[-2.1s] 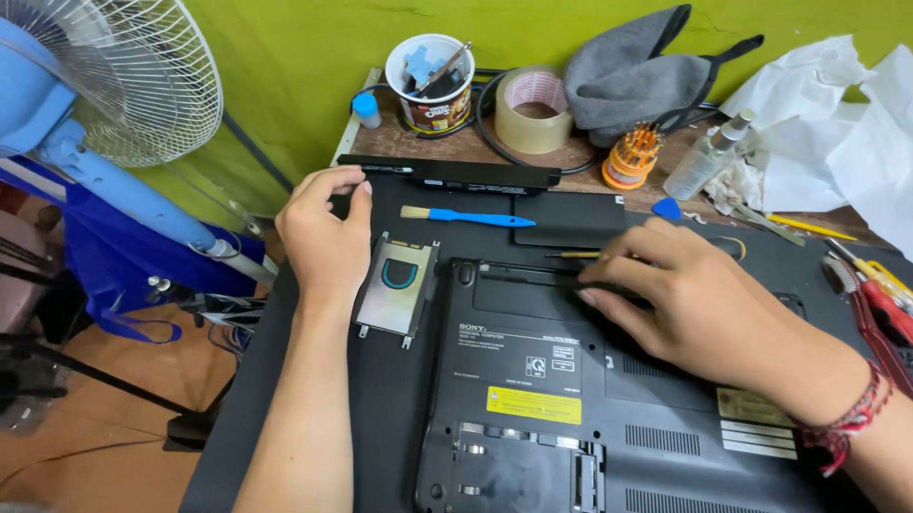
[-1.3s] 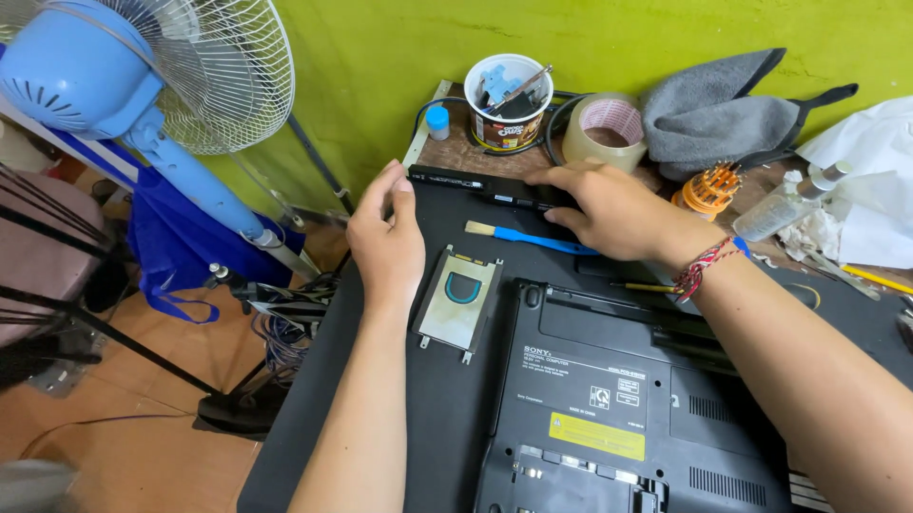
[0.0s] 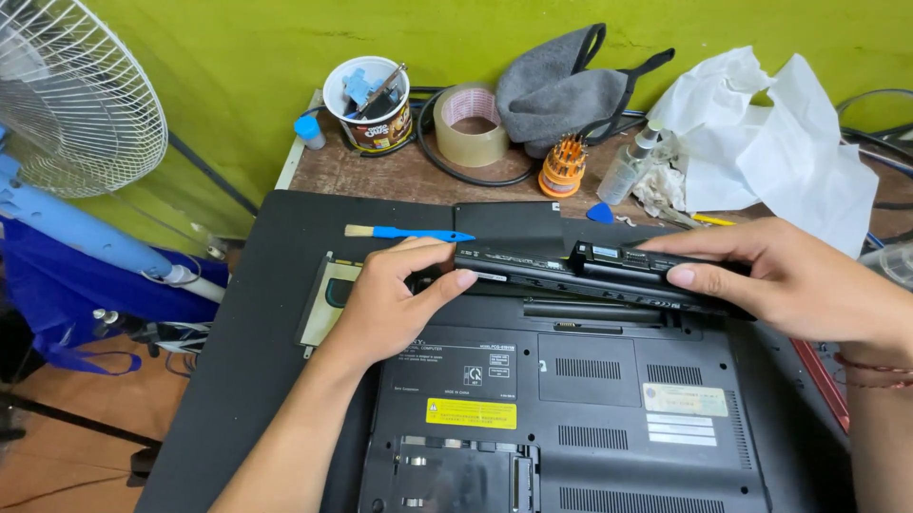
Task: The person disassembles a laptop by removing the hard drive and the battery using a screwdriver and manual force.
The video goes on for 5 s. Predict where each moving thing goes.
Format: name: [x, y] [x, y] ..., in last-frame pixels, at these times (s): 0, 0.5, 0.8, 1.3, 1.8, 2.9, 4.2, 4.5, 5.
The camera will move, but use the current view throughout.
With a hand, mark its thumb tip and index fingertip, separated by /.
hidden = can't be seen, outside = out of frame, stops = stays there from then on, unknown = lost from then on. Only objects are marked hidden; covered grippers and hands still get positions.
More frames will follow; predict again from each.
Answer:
long black laptop battery: [599, 276] [557, 268] [554, 270] [552, 269] [554, 269] [550, 276] [549, 293] [554, 304] [555, 301]
left hand: [469, 272]/[458, 282] [437, 265]/[440, 253] [436, 274]/[440, 262] [431, 269]/[437, 264] [433, 266]/[436, 259] [442, 284]/[450, 263] [441, 287]/[453, 271] [441, 277]/[455, 277] [469, 291]/[468, 269]
right hand: [675, 275]/[636, 252] [628, 266]/[614, 246] [618, 269]/[609, 250] [617, 269]/[606, 252] [667, 283]/[631, 257] [666, 291]/[633, 263] [655, 300]/[628, 274] [655, 319]/[623, 277] [638, 311]/[616, 278]

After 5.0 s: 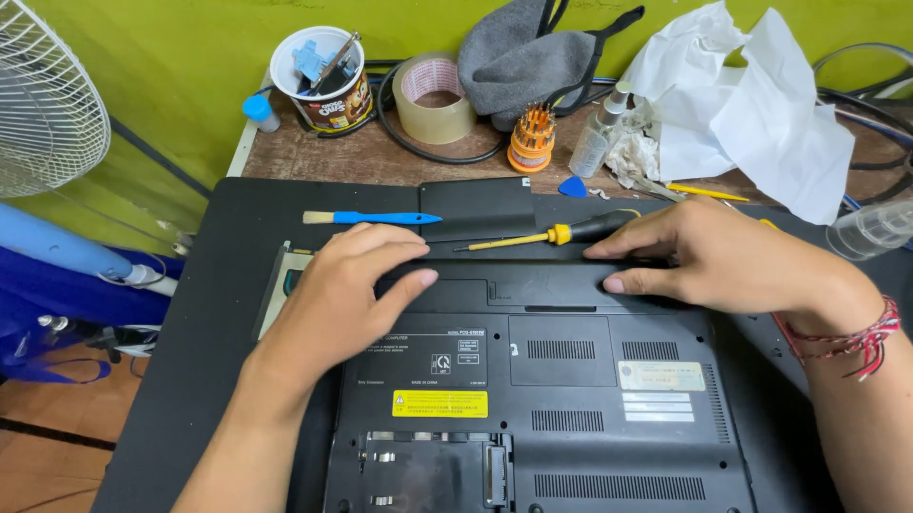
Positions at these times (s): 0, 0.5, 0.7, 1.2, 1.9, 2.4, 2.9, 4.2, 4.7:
left hand: [430, 277]/[429, 254] [487, 331]/[498, 290] [486, 333]/[500, 292] [484, 334]/[501, 296] [487, 341]/[499, 297] [486, 338]/[505, 298] [452, 299]/[446, 252] [437, 278]/[438, 258] [424, 267]/[440, 251]
right hand: [610, 289]/[587, 256] [647, 288]/[614, 257] [653, 289]/[616, 257] [654, 289]/[607, 249] [643, 283]/[606, 249] [642, 292]/[607, 253] [555, 308]/[609, 264] [516, 284]/[505, 254] [530, 274]/[506, 251]

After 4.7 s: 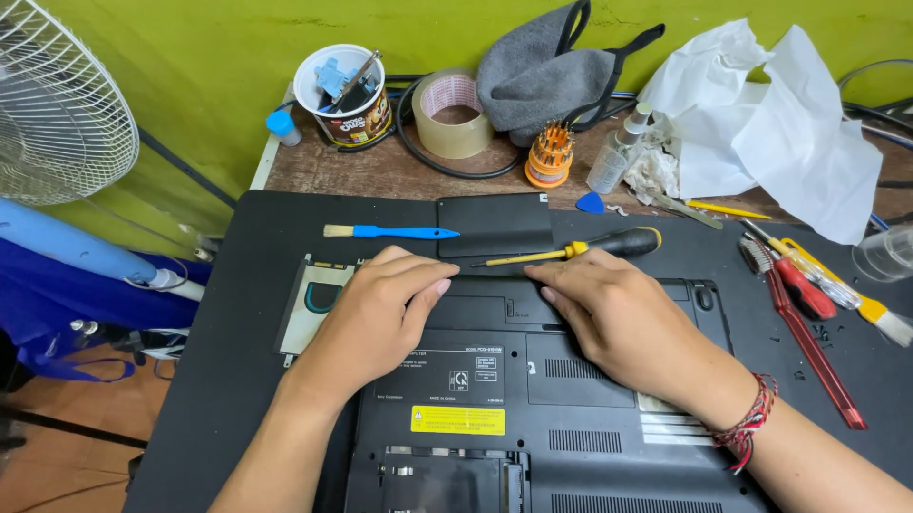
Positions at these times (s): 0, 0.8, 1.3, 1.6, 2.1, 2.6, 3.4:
translucent red toothbrush: [803, 333] [803, 333] [803, 333] [803, 333] [832, 330] [855, 320] [833, 365]
left hand: [442, 285]/[459, 270] [432, 279]/[442, 268] [407, 244]/[418, 285] [556, 313]/[543, 312] [703, 290]/[701, 285] [718, 286]/[711, 274] [285, 284]/[288, 275]
right hand: [548, 295]/[524, 271] [501, 388]/[491, 283] [708, 315]/[710, 346] [907, 290]/[890, 295] [829, 358]/[832, 355] [856, 323]/[873, 333] [549, 327]/[555, 332]

